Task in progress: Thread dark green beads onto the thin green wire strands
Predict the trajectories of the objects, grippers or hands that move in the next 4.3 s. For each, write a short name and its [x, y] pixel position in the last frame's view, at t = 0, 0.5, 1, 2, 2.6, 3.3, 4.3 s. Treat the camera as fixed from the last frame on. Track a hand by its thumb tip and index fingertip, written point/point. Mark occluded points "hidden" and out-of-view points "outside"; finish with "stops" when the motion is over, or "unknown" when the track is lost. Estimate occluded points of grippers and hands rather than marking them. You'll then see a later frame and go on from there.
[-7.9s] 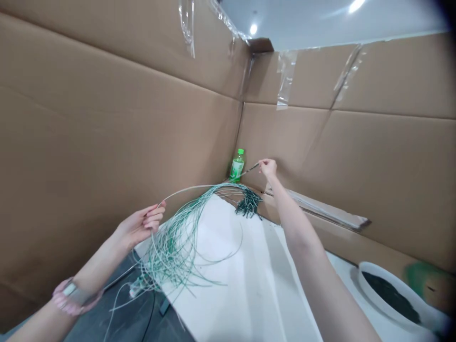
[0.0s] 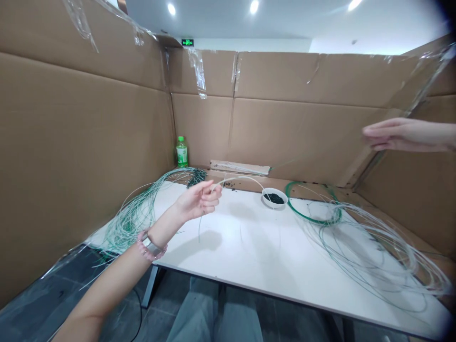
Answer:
thin white tube strand: [227, 180] [215, 206] hidden hidden [240, 216] [252, 216] [211, 174]
thin green wire strand: [292, 161] [318, 134] [275, 137] [220, 207] [251, 213] [247, 232] [243, 196]
left hand: [216, 183]/[214, 191] [211, 204]/[208, 213] [214, 176]/[214, 167] unknown

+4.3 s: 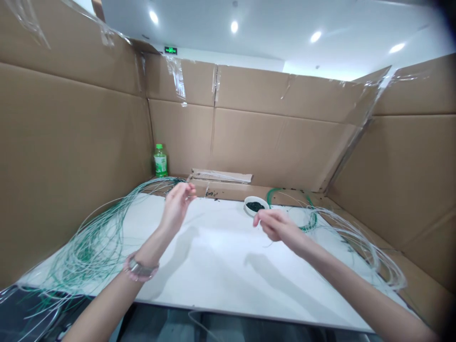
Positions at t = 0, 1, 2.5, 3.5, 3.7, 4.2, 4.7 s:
thin white tube strand: [187, 188] [194, 235] [232, 248] [153, 182] [158, 194] [212, 239] [198, 216]
thin green wire strand: [221, 211] [188, 279] [224, 282] [236, 200] [242, 231] [226, 225] [203, 206]
left hand: [190, 186]/[189, 193] [211, 237]/[201, 252] [237, 234]/[238, 245] [144, 176]/[134, 188] [165, 199]/[163, 197] [230, 223]/[226, 234] [201, 212]/[198, 222]
right hand: [259, 216]/[256, 231] [268, 258]/[258, 264] [243, 227]/[243, 208] [328, 198]/[333, 196] [287, 203]/[282, 209] [230, 203]/[228, 204] [251, 201]/[253, 200]

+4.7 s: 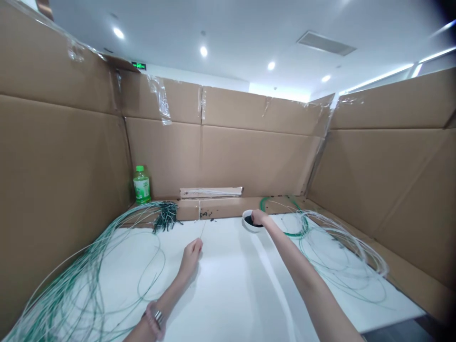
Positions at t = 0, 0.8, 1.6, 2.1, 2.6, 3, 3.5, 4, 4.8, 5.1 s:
pinch of dark green beads: hidden [252, 215] [235, 234] stops
right hand: [247, 214]/[249, 212] [247, 215]/[248, 213] [233, 231]/[233, 229] [234, 230]/[233, 227] stops

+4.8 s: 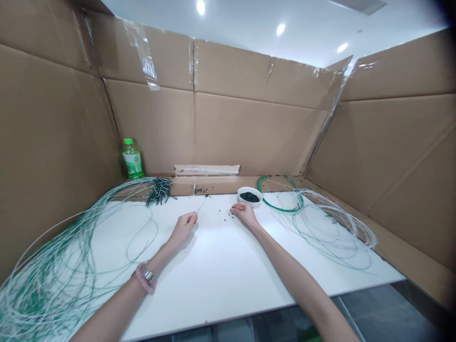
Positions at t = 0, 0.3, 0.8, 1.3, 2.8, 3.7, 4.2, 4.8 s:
pinch of dark green beads: hidden hidden hidden hidden [249, 194] [233, 209] stops
right hand: [231, 206]/[230, 205] [231, 206]/[231, 205] [231, 205]/[230, 204] [230, 207]/[230, 205] [245, 192]/[246, 189] [231, 206]/[231, 204] stops

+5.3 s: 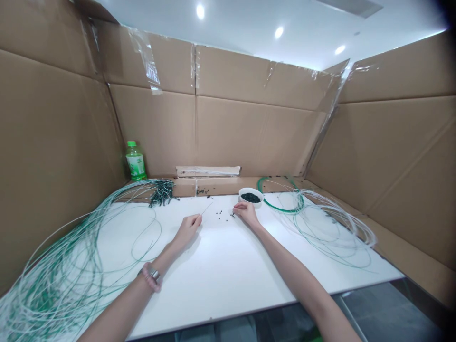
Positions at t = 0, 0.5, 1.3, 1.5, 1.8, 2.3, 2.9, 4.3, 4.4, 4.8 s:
pinch of dark green beads: hidden hidden hidden [250, 196] [250, 195] [235, 204] [236, 210] stops
left hand: [202, 217]/[196, 227] [202, 217]/[196, 226] [205, 216]/[201, 225] [206, 218]/[203, 223] [206, 219]/[204, 222] [206, 218]/[204, 222] [206, 218]/[203, 223] [206, 217]/[198, 229] stops
right hand: [233, 205]/[233, 203] [233, 205]/[233, 203] [247, 188]/[248, 185] [245, 189]/[246, 186] [247, 195]/[249, 193] [233, 202]/[234, 199] stops

